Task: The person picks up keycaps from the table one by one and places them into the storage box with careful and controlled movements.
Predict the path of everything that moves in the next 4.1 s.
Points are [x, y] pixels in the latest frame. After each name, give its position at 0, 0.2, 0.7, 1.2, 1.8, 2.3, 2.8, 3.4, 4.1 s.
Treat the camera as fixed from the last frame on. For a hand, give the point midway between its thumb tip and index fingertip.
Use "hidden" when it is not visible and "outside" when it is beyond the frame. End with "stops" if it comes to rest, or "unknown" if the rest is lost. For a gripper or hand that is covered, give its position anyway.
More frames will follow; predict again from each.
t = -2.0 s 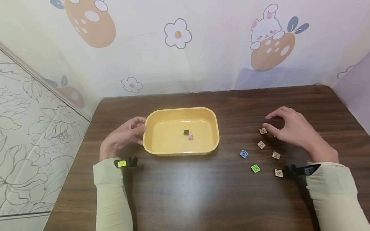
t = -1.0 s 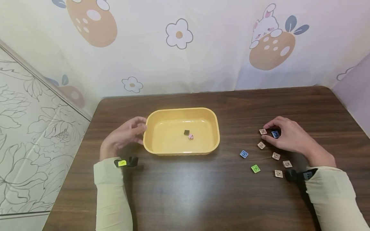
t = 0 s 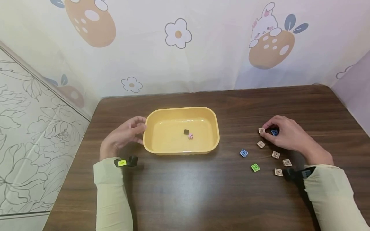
beige square keycap: [261, 131] [261, 130] [256, 128] [247, 126] [240, 125] [235, 123] [232, 120] [227, 118] [216, 117]
right hand: [269, 133] [268, 132] [264, 130] [254, 129] [248, 127] [242, 125] [241, 122] [234, 120] [223, 119]

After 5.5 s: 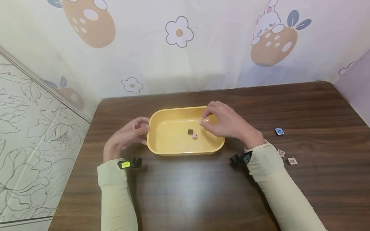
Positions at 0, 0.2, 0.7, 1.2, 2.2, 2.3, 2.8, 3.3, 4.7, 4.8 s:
right hand: [209, 123] [207, 123] [205, 125] [206, 125] [213, 122] [215, 122] [230, 125] [247, 131] [255, 156] [254, 157]

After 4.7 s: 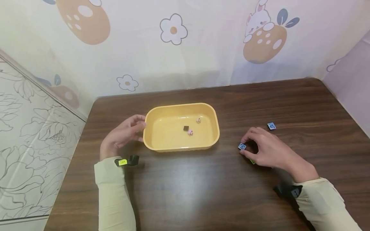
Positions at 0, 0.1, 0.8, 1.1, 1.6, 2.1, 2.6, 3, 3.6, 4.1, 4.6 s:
blue square keycap: [242, 147] [242, 147] [242, 147] [242, 145] [237, 140] [231, 132] [224, 126] [219, 122] [211, 121] [204, 120] [197, 121]
right hand: [248, 150] [248, 151] [248, 150] [248, 148] [243, 143] [238, 135] [231, 129] [225, 125] [217, 124] [210, 123] [204, 123]

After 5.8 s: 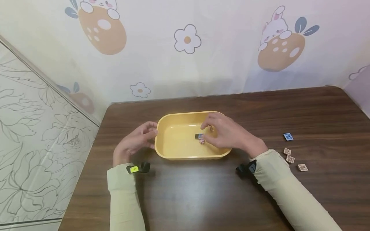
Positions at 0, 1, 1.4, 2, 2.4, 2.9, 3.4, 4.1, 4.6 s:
right hand: [208, 135] [232, 129] [243, 129] [256, 130] [265, 130] [280, 133] [295, 134] [294, 137] [295, 138]

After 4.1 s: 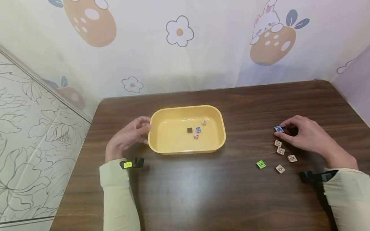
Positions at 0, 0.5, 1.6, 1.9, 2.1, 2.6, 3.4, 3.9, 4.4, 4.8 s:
blue square keycap: [279, 129] [278, 128] [270, 124] [267, 122] [263, 121] [248, 118] [228, 114] [219, 116] [212, 117] [210, 118]
right hand: [285, 130] [286, 131] [276, 127] [273, 126] [270, 125] [255, 122] [235, 117] [226, 119] [220, 121] [216, 121]

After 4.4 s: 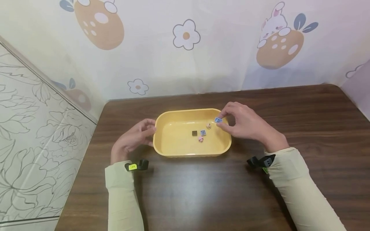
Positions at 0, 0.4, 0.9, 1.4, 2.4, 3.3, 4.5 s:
blue square keycap: [218, 120] [215, 121] [209, 123] [206, 125] [200, 137] stops
right hand: [225, 124] [222, 124] [216, 126] [212, 129] [217, 129] [236, 131] [268, 161]

